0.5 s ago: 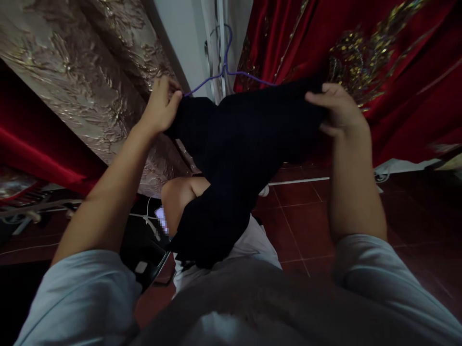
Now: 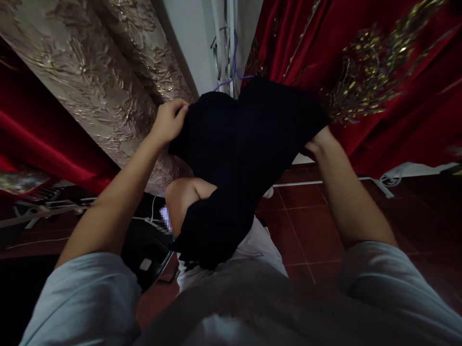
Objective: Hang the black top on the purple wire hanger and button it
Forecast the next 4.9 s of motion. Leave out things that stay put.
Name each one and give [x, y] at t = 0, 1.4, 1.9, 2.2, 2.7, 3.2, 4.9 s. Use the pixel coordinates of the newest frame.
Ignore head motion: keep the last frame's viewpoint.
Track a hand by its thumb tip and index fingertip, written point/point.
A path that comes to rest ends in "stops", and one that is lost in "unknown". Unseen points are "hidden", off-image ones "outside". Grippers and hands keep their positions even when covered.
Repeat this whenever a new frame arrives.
black top: [235, 159] [224, 166] [230, 167] [231, 169] [235, 167] [231, 167] [228, 177]
purple wire hanger: [233, 80] [204, 89] [223, 86] [216, 87] stops
left hand: [190, 108]/[191, 113] [161, 104]/[162, 87] [216, 169]/[213, 169] [226, 176]/[222, 183] [232, 184]/[228, 184] [238, 189]/[234, 181] [193, 144]/[190, 150]

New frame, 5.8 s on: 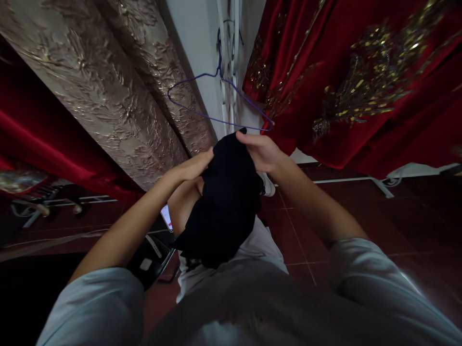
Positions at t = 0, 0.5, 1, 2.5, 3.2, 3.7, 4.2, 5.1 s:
black top: [224, 197] [218, 193] [228, 178] [232, 165] [222, 205] [218, 216] [226, 159] [226, 163]
purple wire hanger: [219, 82] [219, 82] [234, 84] [225, 81] [195, 118] [213, 150] [256, 61] [233, 69]
left hand: [210, 143]/[207, 152] [194, 169]/[188, 173] [180, 135]/[176, 140] [187, 103]/[178, 111] [197, 122]/[200, 124] [247, 147]/[236, 152] [176, 132]/[202, 140] [207, 151]/[203, 146]
right hand: [229, 130]/[229, 144] [230, 120]/[234, 126] [271, 117]/[281, 121] [278, 95]/[265, 108] [240, 154]/[236, 131] [229, 162]/[227, 124] [262, 122]/[287, 86] [261, 114]/[276, 74]

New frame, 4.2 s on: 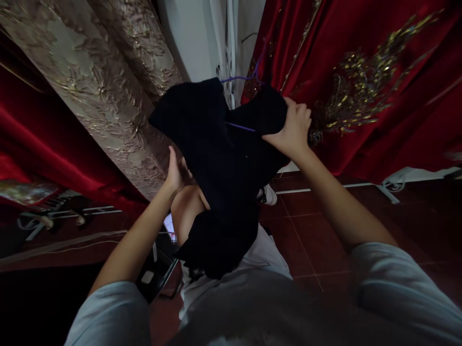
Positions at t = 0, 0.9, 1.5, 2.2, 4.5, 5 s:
black top: [227, 168] [227, 172] [227, 176] [236, 174] [227, 206] [229, 201]
purple wire hanger: [251, 82] [231, 90] [235, 103] stops
left hand: [180, 145]/[204, 151] [209, 161]/[205, 156] [212, 186]/[204, 178] [235, 196]/[237, 191] [238, 137]/[237, 139] [214, 176]/[205, 181]
right hand: [259, 133]/[281, 101] [258, 126]/[269, 92] [243, 168]/[248, 161] [230, 188]/[240, 203] [223, 157]/[223, 157] [236, 143]/[238, 134]

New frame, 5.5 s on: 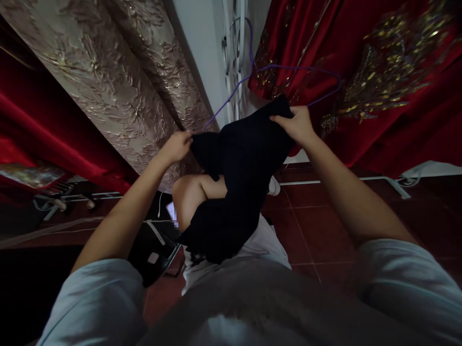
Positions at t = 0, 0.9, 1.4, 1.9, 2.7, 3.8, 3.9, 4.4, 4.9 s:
black top: [237, 178] [243, 154] [246, 156] [231, 176] [225, 165] [239, 161] [236, 158] stops
purple wire hanger: [256, 77] [239, 71] [242, 74] [211, 80] [202, 75] [228, 83] stops
left hand: [197, 139]/[195, 142] [203, 86]/[198, 81] [200, 106]/[196, 111] [213, 79]/[213, 87] [168, 101]/[173, 93] [227, 145]/[223, 159] [230, 150]/[226, 165] [230, 167]/[227, 176] [230, 165]/[228, 171]

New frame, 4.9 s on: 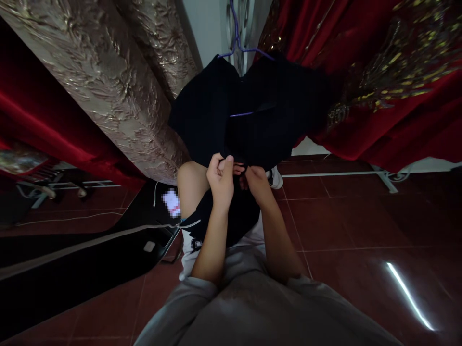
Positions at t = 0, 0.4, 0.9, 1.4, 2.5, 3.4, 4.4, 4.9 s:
black top: [238, 144] [237, 144] [237, 143] [238, 139] [235, 156] [235, 177] [232, 170] [250, 135]
purple wire hanger: [240, 54] [240, 54] [240, 54] [240, 54] [240, 54] [240, 54] [242, 51] [235, 41]
left hand: [233, 154]/[230, 160] [242, 168]/[240, 159] [241, 169]/[239, 167] [247, 149]/[245, 149] [173, 107]/[179, 108] [226, 159]/[219, 163] [188, 97]/[195, 77] [187, 71]/[186, 66]
right hand: [239, 158]/[242, 177] [246, 159]/[245, 170] [244, 160]/[241, 175] [268, 15]/[244, 68] [229, 137]/[239, 147] [242, 110]/[251, 110] [265, 108]/[267, 108] unknown

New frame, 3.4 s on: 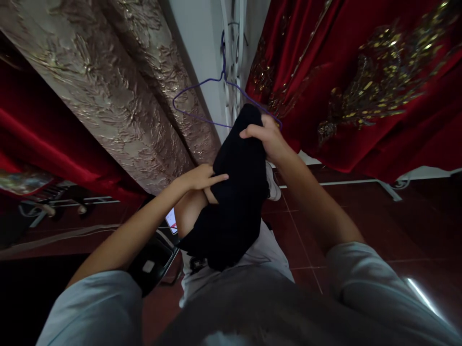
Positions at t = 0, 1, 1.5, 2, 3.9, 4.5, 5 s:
black top: [235, 192] [232, 185] [248, 152] [236, 161] [232, 173] [233, 168] [236, 166]
purple wire hanger: [223, 86] [235, 86] [229, 77] [229, 82] [242, 82] stops
left hand: [226, 175]/[218, 179] [188, 120]/[195, 104] [188, 99]/[187, 95] [191, 101]/[188, 103] [208, 165]/[202, 163] [220, 189]/[218, 180] [235, 190]/[237, 186]
right hand: [238, 132]/[246, 131] [259, 128]/[261, 128] unknown

